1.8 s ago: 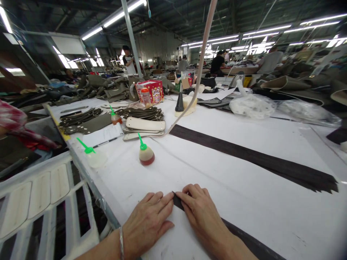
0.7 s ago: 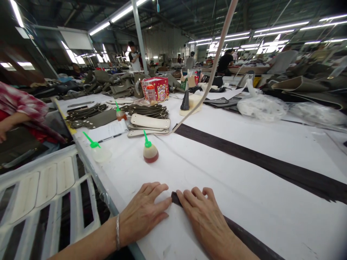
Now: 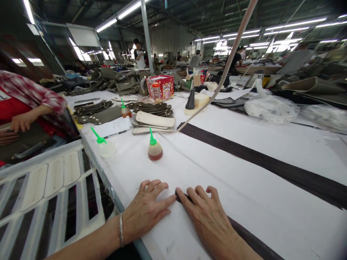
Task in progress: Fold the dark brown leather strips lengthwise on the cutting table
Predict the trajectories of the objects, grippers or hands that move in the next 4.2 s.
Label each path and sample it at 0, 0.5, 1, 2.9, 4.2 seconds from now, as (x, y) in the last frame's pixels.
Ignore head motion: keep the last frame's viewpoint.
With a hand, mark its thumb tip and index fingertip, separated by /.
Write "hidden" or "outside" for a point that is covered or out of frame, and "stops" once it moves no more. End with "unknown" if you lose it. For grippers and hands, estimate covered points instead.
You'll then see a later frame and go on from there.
dark brown leather strip: (241, 232) (254, 240) (274, 239) outside (215, 231)
left hand: (168, 207)/(177, 197) (176, 200)/(184, 202) (176, 201)/(192, 198) (183, 188)/(191, 189) (181, 198)/(192, 196)
right hand: (192, 205)/(177, 190) (198, 201)/(187, 193) (205, 205)/(205, 211) (240, 257)/(235, 231) (218, 222)/(212, 227)

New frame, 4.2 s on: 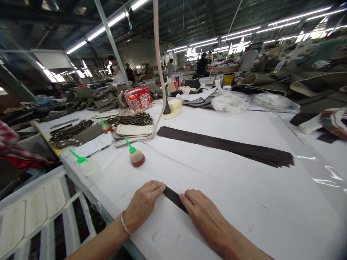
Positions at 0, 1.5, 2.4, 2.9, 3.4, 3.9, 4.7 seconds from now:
dark brown leather strip: (187, 209) (191, 214) (180, 220) (166, 208) (166, 212) (174, 205) (180, 209)
left hand: (159, 191)/(169, 187) (162, 189)/(158, 184) (166, 207)/(165, 203) (165, 211)/(164, 208) (163, 215)/(162, 211) (160, 207)/(157, 202) (150, 185)/(151, 182)
right hand: (190, 202)/(184, 207) (192, 203)/(183, 200) (174, 205)/(168, 205) (173, 204)/(170, 213) (174, 202)/(172, 212) (177, 210)/(170, 198) (184, 203)/(177, 201)

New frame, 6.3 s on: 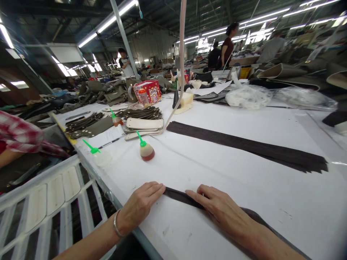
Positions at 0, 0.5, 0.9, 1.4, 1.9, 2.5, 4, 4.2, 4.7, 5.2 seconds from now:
dark brown leather strip: (217, 209) (220, 208) (219, 209) (219, 209) (217, 209) (219, 209) (218, 208) (220, 208) (229, 213) (243, 218)
left hand: (158, 196)/(168, 189) (154, 189)/(167, 184) (154, 188)/(169, 184) (155, 188)/(170, 185) (154, 188)/(167, 187) (158, 188)/(173, 186) (176, 199)/(194, 196) (178, 199)/(195, 196) (188, 202)/(206, 199) (200, 206)/(212, 205)
right hand: (201, 201)/(188, 195) (204, 199)/(190, 195) (204, 201)/(191, 197) (205, 201)/(192, 197) (205, 201)/(190, 196) (205, 201)/(192, 197) (219, 208)/(212, 206) (225, 210)/(218, 209) (241, 217)/(231, 214) (265, 223)/(256, 224)

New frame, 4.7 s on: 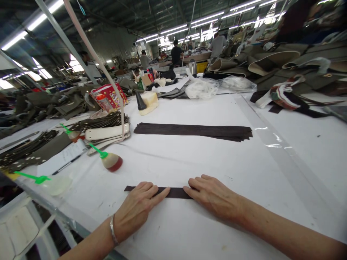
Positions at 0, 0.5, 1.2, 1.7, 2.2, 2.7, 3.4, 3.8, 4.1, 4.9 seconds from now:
dark brown leather strip: (187, 194) (196, 194) (211, 194) (221, 195) (223, 196) (229, 196) (237, 196) (235, 197) (240, 198) (242, 197)
left hand: (154, 198)/(169, 189) (163, 198)/(174, 193) (172, 194)/(189, 188) (181, 197)/(198, 191) (191, 199)/(207, 193) (201, 197)/(213, 194) (214, 195)/(225, 194) (216, 199)/(236, 195) (219, 196)/(238, 196) (238, 199)/(256, 202)
right hand: (195, 193)/(189, 194) (210, 192)/(205, 195) (233, 193)/(233, 200) (248, 196)/(244, 201) (258, 196)/(254, 201) (269, 198)/(258, 199) (276, 199)/(259, 195) (281, 201)/(265, 196) (292, 202)/(276, 198) (316, 206)/(297, 200)

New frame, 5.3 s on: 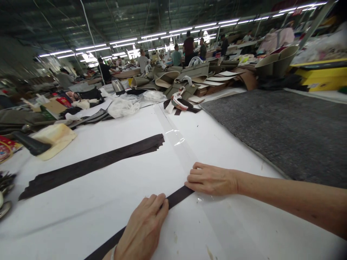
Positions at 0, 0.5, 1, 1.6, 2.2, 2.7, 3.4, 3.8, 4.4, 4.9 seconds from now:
dark brown leather strip: (149, 214) (149, 216) (148, 217) (151, 213) (154, 212) (152, 215) (139, 225) (143, 223) (111, 244) outside
left hand: (153, 214)/(170, 204) (162, 208)/(180, 191) (173, 199)/(189, 188) (179, 194)/(199, 178) (182, 194)/(201, 178) (183, 197)/(200, 180) (168, 221)/(170, 197) (148, 258)/(135, 221) outside outside
right hand: (194, 186)/(189, 186) (200, 182)/(195, 182) (208, 178)/(202, 178) (212, 176)/(207, 176) (224, 170)/(207, 168) (229, 178)/(206, 176) (214, 184)/(192, 180) (188, 216)/(174, 197) unknown

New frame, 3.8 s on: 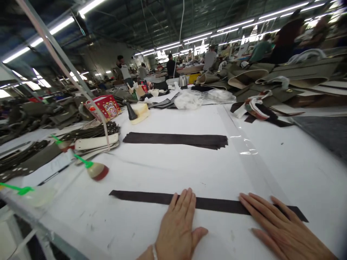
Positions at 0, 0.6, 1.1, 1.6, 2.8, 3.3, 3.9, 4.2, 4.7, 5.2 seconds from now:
dark brown leather strip: (201, 204) (176, 200) (156, 198) (160, 195) (143, 219) (148, 219) (158, 219) (161, 218) (159, 219) (156, 219)
left hand: (204, 232)/(198, 198) (107, 197)/(107, 187) (116, 192)/(113, 182) (115, 188)/(111, 181) (104, 209)/(110, 212) (107, 212)/(110, 215) (107, 219)/(109, 223) (108, 224)/(109, 226) (106, 222)/(111, 225) (101, 217)/(105, 223)

